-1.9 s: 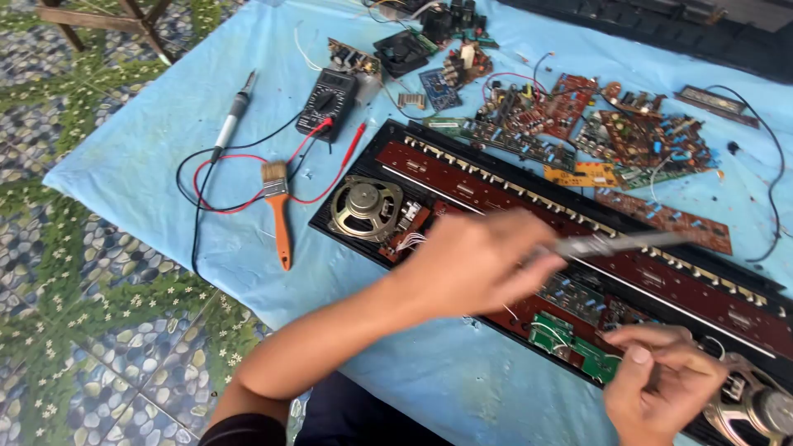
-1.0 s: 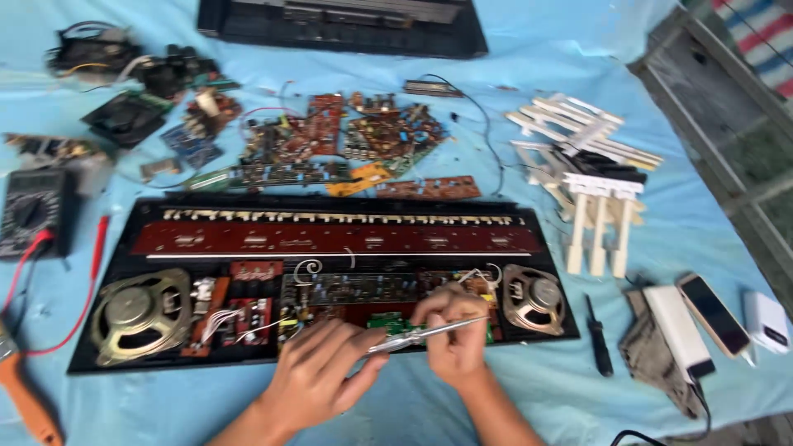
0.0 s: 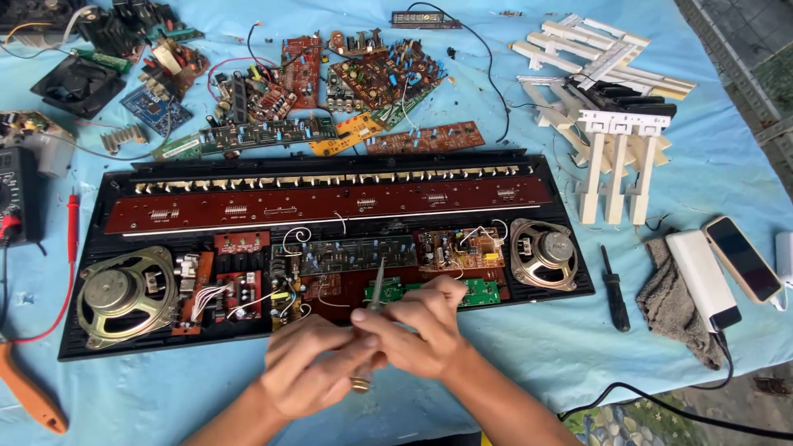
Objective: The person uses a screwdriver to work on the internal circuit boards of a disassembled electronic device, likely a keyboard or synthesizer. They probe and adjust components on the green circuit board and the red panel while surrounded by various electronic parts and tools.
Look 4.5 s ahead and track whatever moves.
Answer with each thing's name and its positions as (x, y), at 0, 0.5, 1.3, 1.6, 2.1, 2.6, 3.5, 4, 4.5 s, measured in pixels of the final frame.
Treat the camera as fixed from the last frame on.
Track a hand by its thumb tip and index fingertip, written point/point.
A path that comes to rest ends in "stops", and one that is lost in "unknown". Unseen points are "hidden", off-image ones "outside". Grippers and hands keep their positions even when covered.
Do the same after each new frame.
clear-handled tester screwdriver: (370, 325) (667, 228) (617, 221) (613, 220) (608, 216) (608, 214) (615, 218) (611, 225) (609, 226)
left hand: (381, 356)/(370, 338) (392, 371)/(397, 349) (390, 364)/(402, 346) stops
right hand: (366, 351)/(357, 308) (667, 225)/(719, 228) (630, 212)/(643, 210) (624, 213)/(636, 210) (619, 207)/(630, 202) (624, 209)/(628, 197) (638, 215)/(635, 205) (634, 216)/(640, 222) (638, 219)/(642, 216)

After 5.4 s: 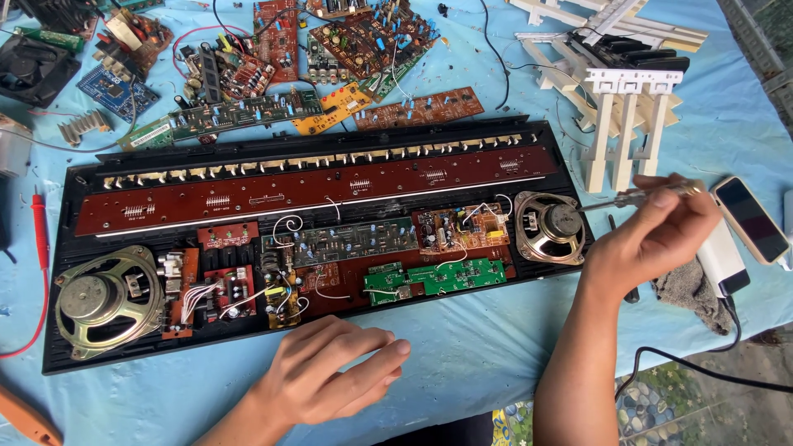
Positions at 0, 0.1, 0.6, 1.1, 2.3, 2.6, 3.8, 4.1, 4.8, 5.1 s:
clear-handled tester screwdriver: (638, 197) (644, 202) (619, 195) (634, 194) (665, 210) (476, 279) (428, 286) (422, 291) (425, 290) (433, 288)
left hand: (390, 361)/(403, 346) (392, 364)/(404, 346) (390, 362)/(402, 346) (388, 366)/(397, 344) (395, 363)/(405, 345) (403, 388)/(397, 325) (364, 288)/(364, 288) (359, 273)/(359, 278) (354, 290)/(345, 298) (353, 291)/(345, 298)
right hand: (673, 195)/(671, 195) (681, 203)/(679, 200) (644, 184)/(655, 178) (650, 188)/(648, 183) (685, 212)/(713, 208) (456, 275)/(466, 265) (434, 278)/(446, 251) (429, 283)/(444, 262) (431, 281)/(448, 259) (443, 279)/(462, 258)

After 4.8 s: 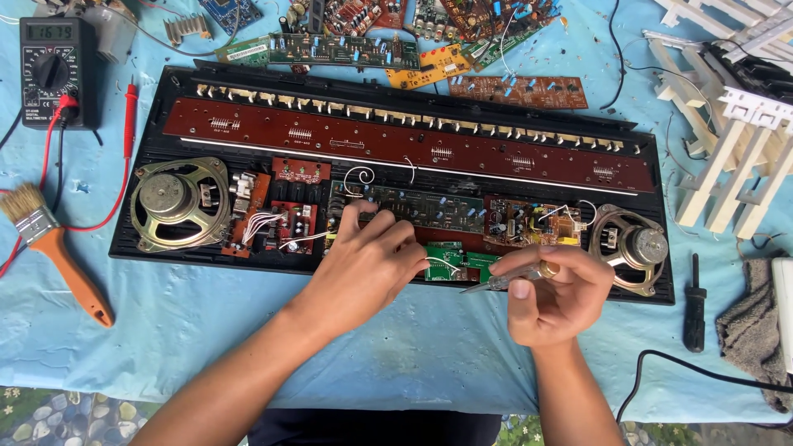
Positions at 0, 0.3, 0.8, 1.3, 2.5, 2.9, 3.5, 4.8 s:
clear-handled tester screwdriver: (507, 281) (516, 281) (512, 282) (488, 274) (479, 280) (479, 281) (482, 279) (479, 285)
right hand: (516, 274)/(543, 256) (529, 275)/(558, 259) (527, 278)/(554, 262) (497, 274)/(504, 253) (493, 272)/(498, 246) (490, 268)/(497, 240) (493, 268)/(498, 240) (488, 275)/(496, 245)

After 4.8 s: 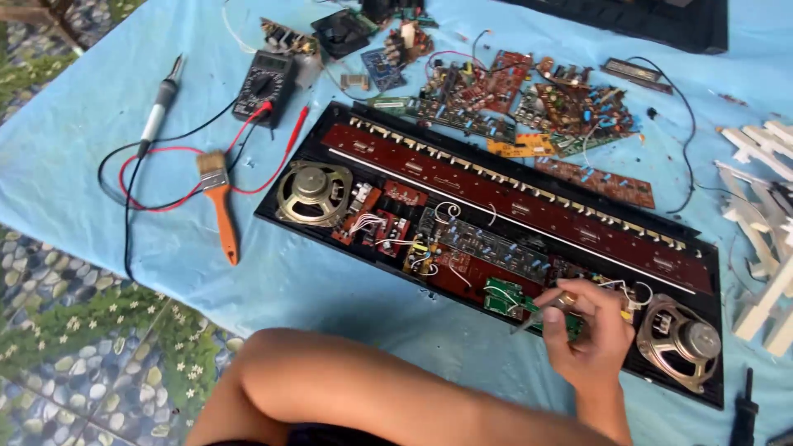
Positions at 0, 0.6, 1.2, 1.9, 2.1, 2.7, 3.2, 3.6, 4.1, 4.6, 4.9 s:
clear-handled tester screwdriver: (541, 315) (536, 311) (530, 300) (539, 304) (559, 310) (577, 299) (569, 301) (568, 305) (569, 306) (568, 309) (567, 312)
left hand: outside (493, 297)/(460, 273) (509, 354)/(505, 316) (510, 332)/(492, 313) (514, 347)/(503, 306) (506, 286)/(509, 280) (506, 281)/(489, 275) (505, 290)/(482, 287) (506, 288)/(487, 283) stops
right hand: (552, 307)/(563, 285) (536, 310)/(544, 289) (521, 306)/(537, 295) (537, 310)/(542, 303) (580, 312)/(585, 299) (594, 313)/(619, 301) (587, 315)/(615, 311) (588, 314)/(612, 307) (591, 321)/(615, 310) (670, 350)/(617, 304) (660, 346)/(617, 311)

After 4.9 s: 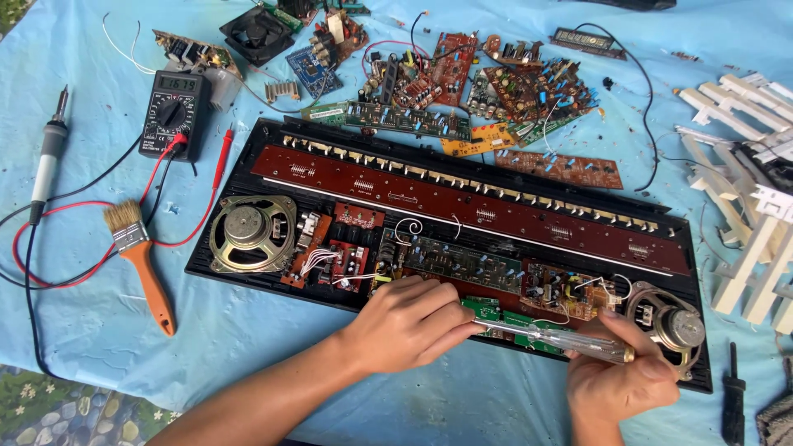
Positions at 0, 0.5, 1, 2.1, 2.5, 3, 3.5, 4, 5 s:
clear-handled tester screwdriver: (553, 337) (564, 367) (562, 356) (551, 330) (545, 322) (548, 324) stops
left hand: (481, 328)/(461, 320) (487, 349)/(468, 335) (485, 344)/(468, 328) (468, 333)/(461, 328) (468, 318)/(463, 312) (469, 321)/(469, 313) (473, 316)/(470, 306) stops
right hand: (654, 360)/(603, 316) (669, 333)/(645, 339) (665, 421)/(654, 311) (573, 339)/(575, 304) (581, 345)/(584, 291) (587, 340)/(579, 297) stops

